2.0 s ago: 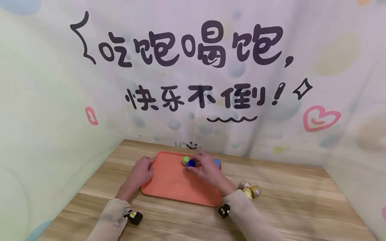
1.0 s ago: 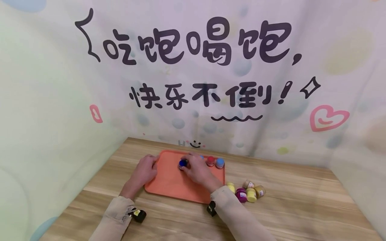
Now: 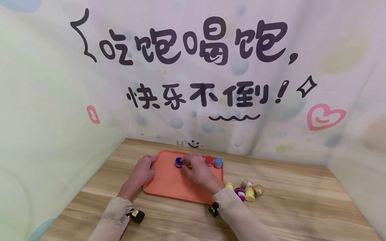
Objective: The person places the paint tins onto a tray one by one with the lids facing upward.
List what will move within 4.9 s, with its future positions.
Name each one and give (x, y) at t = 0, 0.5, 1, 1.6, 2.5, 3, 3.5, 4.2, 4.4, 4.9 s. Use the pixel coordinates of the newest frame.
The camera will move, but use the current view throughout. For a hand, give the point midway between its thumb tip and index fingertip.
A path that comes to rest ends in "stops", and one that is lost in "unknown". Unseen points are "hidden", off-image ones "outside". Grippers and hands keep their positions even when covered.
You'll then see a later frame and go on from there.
ochre paint tin: (247, 185) (247, 185) hidden hidden hidden (247, 182) (247, 182) (245, 179) (243, 176) (238, 171)
right hand: (181, 164) (193, 163) (204, 162) (219, 164) (236, 178) (240, 182) (240, 184) (239, 178) (238, 176) (233, 171)

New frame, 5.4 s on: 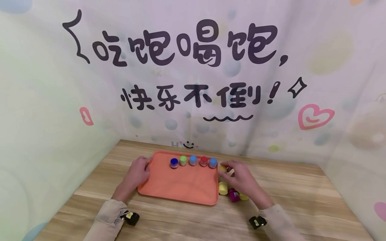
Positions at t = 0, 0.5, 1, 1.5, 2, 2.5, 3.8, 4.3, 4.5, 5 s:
ochre paint tin: (223, 169) (214, 169) (206, 170) (199, 171) (192, 170) (187, 168) (183, 166) stops
right hand: (218, 169) (210, 169) (201, 170) (195, 170) (187, 169) (183, 168) (181, 167) (186, 166) (191, 165) (198, 167)

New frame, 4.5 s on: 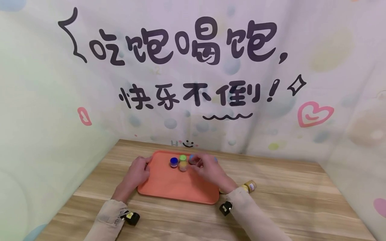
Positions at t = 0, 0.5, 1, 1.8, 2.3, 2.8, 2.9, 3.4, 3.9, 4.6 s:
pale yellow paint tin: (224, 188) (224, 188) (224, 188) (224, 188) (224, 188) (223, 188) (223, 188) (225, 186) (224, 183) (220, 178)
right hand: (191, 165) (198, 166) (209, 169) (219, 178) (219, 181) (217, 183) (218, 183) (219, 182) (219, 179) (214, 174)

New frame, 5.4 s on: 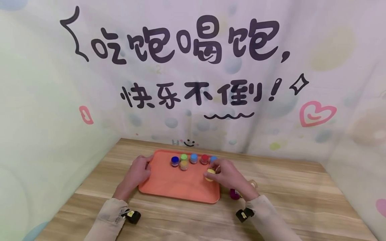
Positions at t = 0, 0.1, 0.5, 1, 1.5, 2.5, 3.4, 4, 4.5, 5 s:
pale yellow paint tin: (210, 175) (209, 174) (205, 172) (200, 171) (196, 169) (194, 166) stops
right hand: (205, 173) (204, 172) (202, 171) (197, 171) (192, 168) (194, 164) (205, 167) (216, 166) (224, 171) (228, 179)

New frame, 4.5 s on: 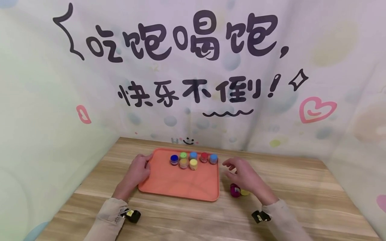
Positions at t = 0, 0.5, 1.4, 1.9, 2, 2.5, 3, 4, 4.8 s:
purple paint tin: (235, 191) (235, 191) (234, 191) (234, 192) (234, 192) (233, 191) (233, 188) (224, 175) (213, 171)
right hand: (223, 169) (228, 177) (227, 181) (228, 185) (229, 185) (227, 183) (226, 181) (218, 171) (207, 170)

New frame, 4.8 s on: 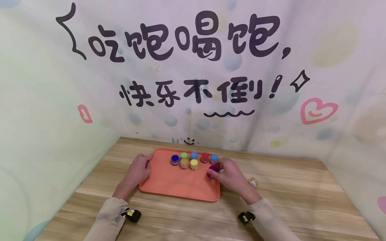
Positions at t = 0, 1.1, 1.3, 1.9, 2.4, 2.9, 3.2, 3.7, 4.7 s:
purple paint tin: (213, 171) (206, 167) (206, 166) stops
right hand: (208, 170) (201, 165) (202, 165) (203, 165) (204, 165) (208, 165) (214, 162) (223, 164) (240, 172)

